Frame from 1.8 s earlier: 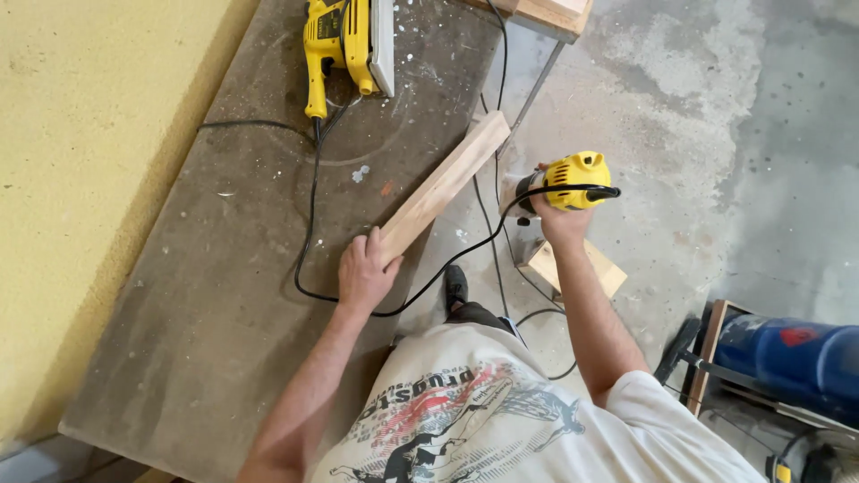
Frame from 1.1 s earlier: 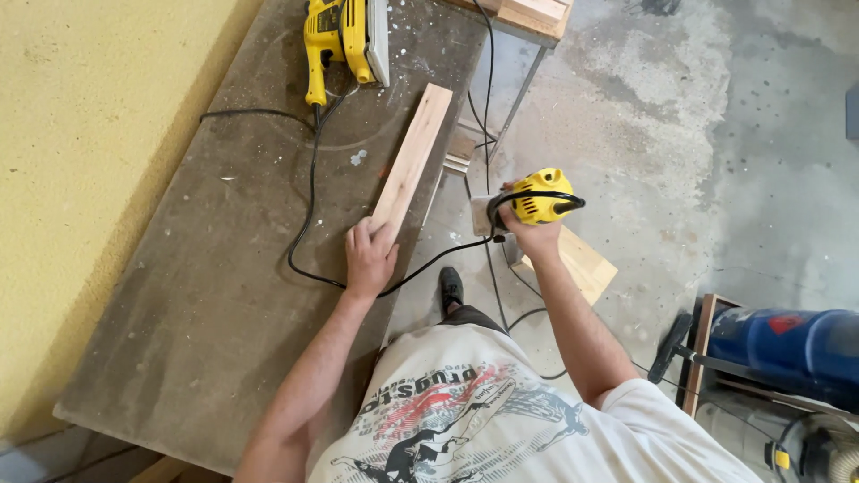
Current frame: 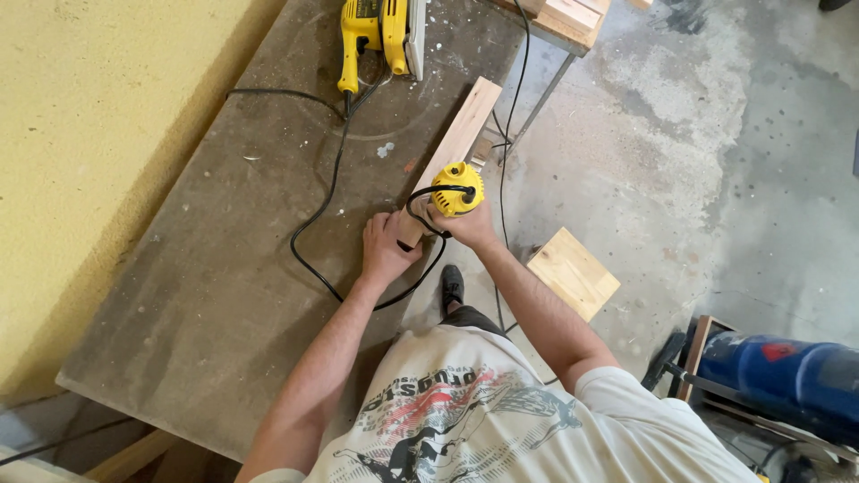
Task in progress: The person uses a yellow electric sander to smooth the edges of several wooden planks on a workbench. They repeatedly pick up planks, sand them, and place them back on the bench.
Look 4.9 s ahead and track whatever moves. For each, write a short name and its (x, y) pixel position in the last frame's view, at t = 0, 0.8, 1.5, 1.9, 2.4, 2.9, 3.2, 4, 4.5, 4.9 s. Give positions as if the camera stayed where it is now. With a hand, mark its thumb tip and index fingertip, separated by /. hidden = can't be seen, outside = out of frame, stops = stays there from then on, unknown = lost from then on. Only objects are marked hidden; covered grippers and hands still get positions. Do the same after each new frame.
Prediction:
yellow corded trim router (edge sander): (456, 190) (493, 113) (563, 32) (625, 179) (659, 290) (654, 290) (617, 256) (476, 198) (459, 195) (471, 161)
pale wooden plank: (451, 156) (441, 167) (445, 163) (414, 177) (441, 167) (456, 160) (451, 159) stops
left hand: (420, 246)/(400, 214) (412, 249)/(400, 212) (410, 242)/(391, 209) (389, 222)/(377, 183) (426, 174)/(457, 167) (461, 169)/(468, 172) (426, 176)/(436, 154) (419, 248)/(399, 222) stops
right hand: (428, 208)/(441, 191) (460, 132)/(480, 113) (529, 45)/(543, 35) (579, 181)/(599, 170) (613, 281)/(639, 272) (610, 278)/(636, 270) (574, 252)/(599, 239) (443, 218)/(462, 200) (428, 213)/(444, 198) (435, 178)/(454, 167)

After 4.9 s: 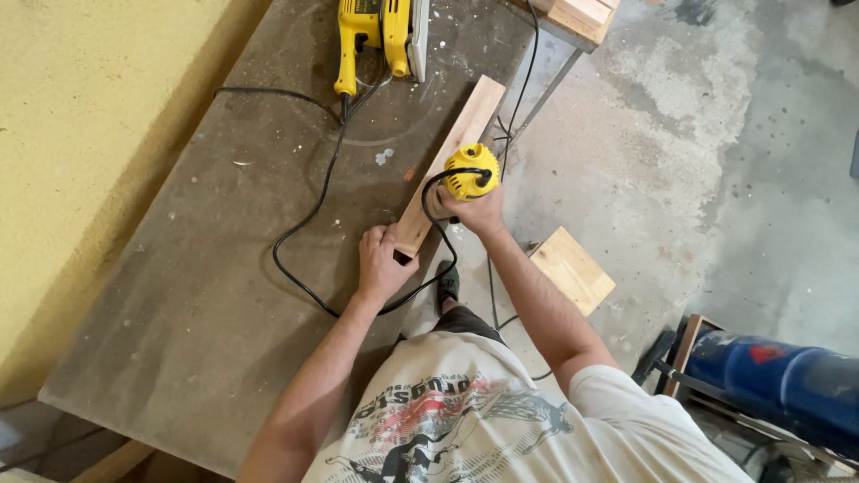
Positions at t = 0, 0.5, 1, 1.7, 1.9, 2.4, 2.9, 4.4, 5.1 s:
yellow corded trim router (edge sander): (471, 173) (529, 61) (590, 44) (645, 315) (616, 324) (525, 205) (491, 199) (542, 58) (663, 112)
pale wooden plank: (446, 165) (448, 161) (442, 152) (438, 146) (445, 151) (464, 170) (463, 163) (459, 158) (475, 148)
left hand: (414, 261)/(397, 228) (414, 260)/(397, 227) (398, 242)/(381, 213) (404, 215)/(386, 200) (417, 231)/(398, 205) (429, 273)/(398, 229) (427, 267)/(402, 224) (424, 251)/(408, 215) (447, 221)/(421, 186)
right hand: (433, 189)/(453, 178) (491, 85)/(515, 67) (555, 52)/(574, 38) (595, 301)/(622, 294) (570, 317)/(594, 305) (489, 221)/(508, 204) (460, 220)/(475, 199) (509, 81)/(528, 65) (615, 115)/(635, 102)

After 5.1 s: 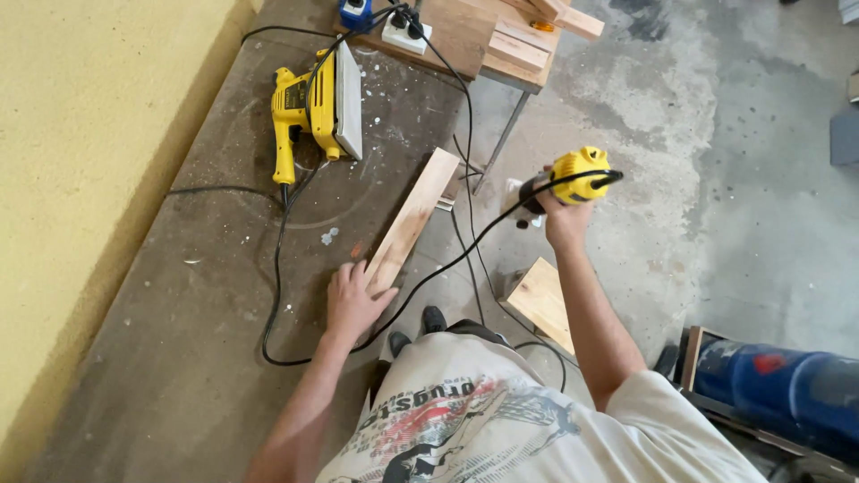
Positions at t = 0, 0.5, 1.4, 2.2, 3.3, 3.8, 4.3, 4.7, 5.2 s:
yellow corded trim router (edge sander): (576, 177) (633, 240) (685, 129) (650, 62) (652, 65) (666, 111) (689, 218) (654, 267) (510, 373)
pale wooden plank: (409, 224) (438, 183) outside outside outside outside hidden hidden hidden
pale wooden plank with dark grain streaks: (514, 51) (514, 51) (514, 51) (514, 51) (487, 26) outside (543, 71) (342, 339) (306, 386)
left hand: (394, 295)/(365, 263) (434, 226)/(408, 202) outside outside (478, 34)/(489, 24) outside (521, 115)/(502, 76) (347, 364)/(336, 328) (299, 406)/(310, 375)
right hand: (533, 183)/(549, 171) (587, 238)/(612, 224) (654, 123)/(674, 112) (619, 61)/(639, 60) (624, 61)/(643, 60) (639, 104)/(658, 97) (647, 216)/(672, 211) (614, 268)/(628, 260) (472, 392)/(477, 360)

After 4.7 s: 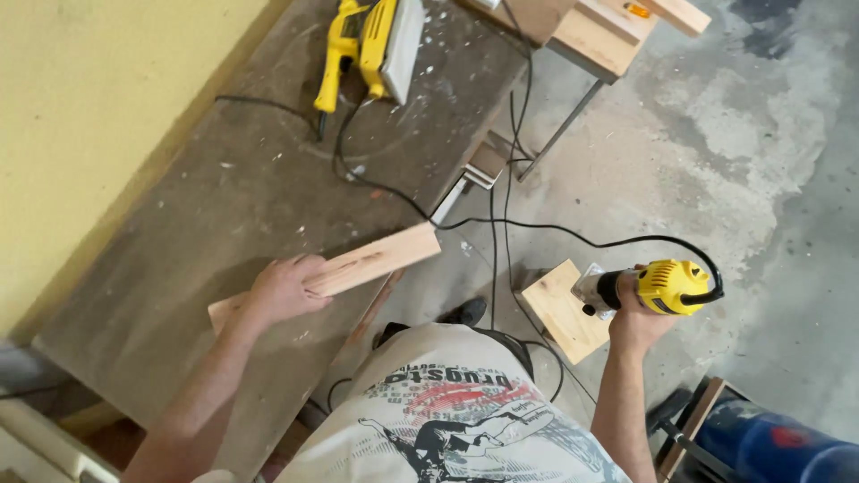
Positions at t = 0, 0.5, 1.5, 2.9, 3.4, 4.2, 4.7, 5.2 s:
yellow corded trim router (edge sander): (666, 288) (476, 353) (357, 445) (323, 406) (372, 470) (381, 457) (370, 446) (348, 442)
pale wooden plank with dark grain streaks: (329, 278) (293, 312) (282, 338) (285, 337) (283, 330) (269, 338) (281, 329) (287, 331)
left hand: (327, 303)/(325, 265) (278, 330)/(295, 305) (260, 312)/(248, 296) (249, 306)/(238, 287) (279, 296)/(208, 291) (217, 323)/(200, 313) (239, 284)/(197, 279) (240, 289)/(194, 285)
right hand: (621, 279)/(639, 274) (434, 360)/(448, 332) (342, 451)/(332, 425) (308, 416)/(293, 394) (347, 480)/(340, 448) (361, 477)/(356, 443) (349, 461)/(342, 428) (329, 454)/(316, 423)

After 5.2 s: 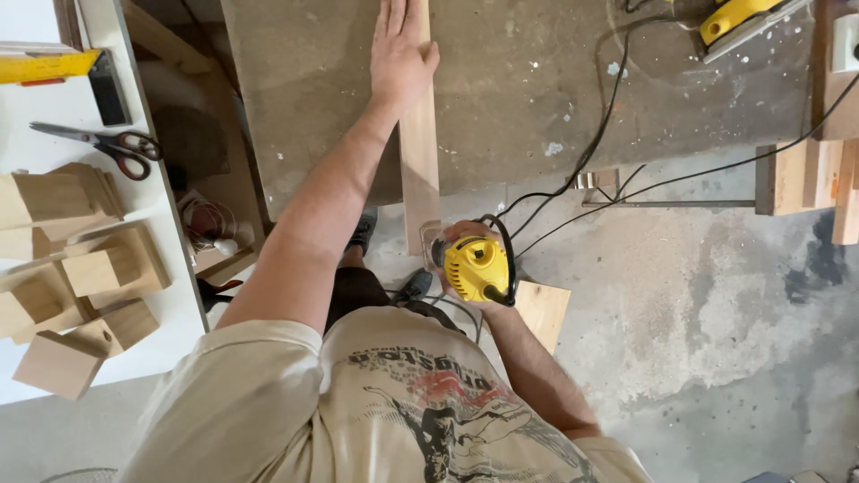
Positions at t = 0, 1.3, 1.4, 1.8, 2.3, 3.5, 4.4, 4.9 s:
yellow corded trim router (edge sander): (475, 267) (502, 298) (518, 295) (527, 295) (514, 287) (473, 175) (515, 313) (525, 316)
pale wooden plank with dark grain streaks: (417, 123) (414, 122) (412, 122) (408, 79) (414, 115) (417, 138) (413, 129) (387, 126)
left hand: (431, 43)/outside (459, 60)/(403, 6) (447, 88)/(414, 23) (431, 182)/(465, 160) (446, 52)/outside (431, 62)/(425, 4) (427, 76)/(411, 5) (374, 26)/outside
right hand: (441, 260)/(463, 227) (465, 291)/(495, 261) (478, 294)/(513, 265) (481, 292)/(515, 269) (480, 286)/(515, 254) (439, 190)/(469, 149) (476, 312)/(515, 279) (486, 313)/(524, 282)

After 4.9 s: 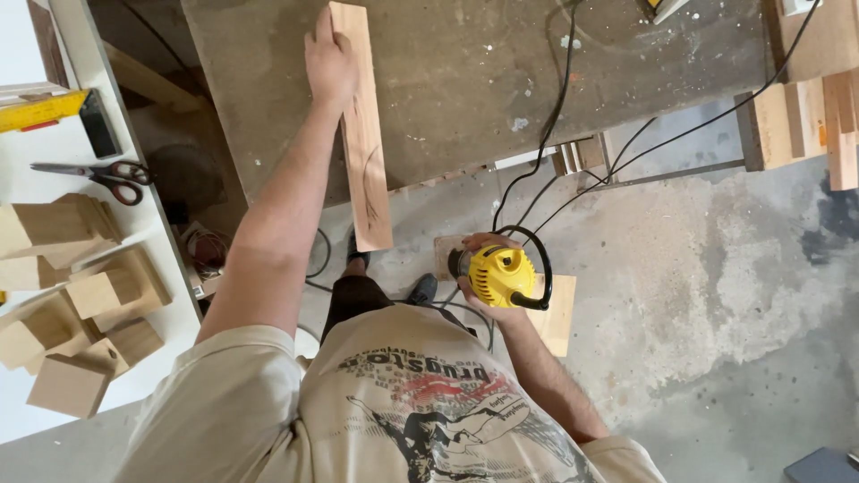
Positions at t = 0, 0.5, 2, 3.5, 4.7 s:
yellow corded trim router (edge sander): (499, 275) (469, 265) (451, 266) (557, 395) (819, 412)
pale wooden plank with dark grain streaks: (361, 127) (395, 132) (394, 136) (700, 59) (711, 62)
left hand: (335, 35)/(326, 5) (399, 55)/(369, 7) (398, 53)/(373, 17) (670, 85)/(679, 50) (481, 169)/(448, 158)
right hand: (462, 277)/(493, 242) (441, 265)/(465, 231) (423, 259)/(438, 228) (531, 370)/(573, 374) (804, 381)/(816, 396)

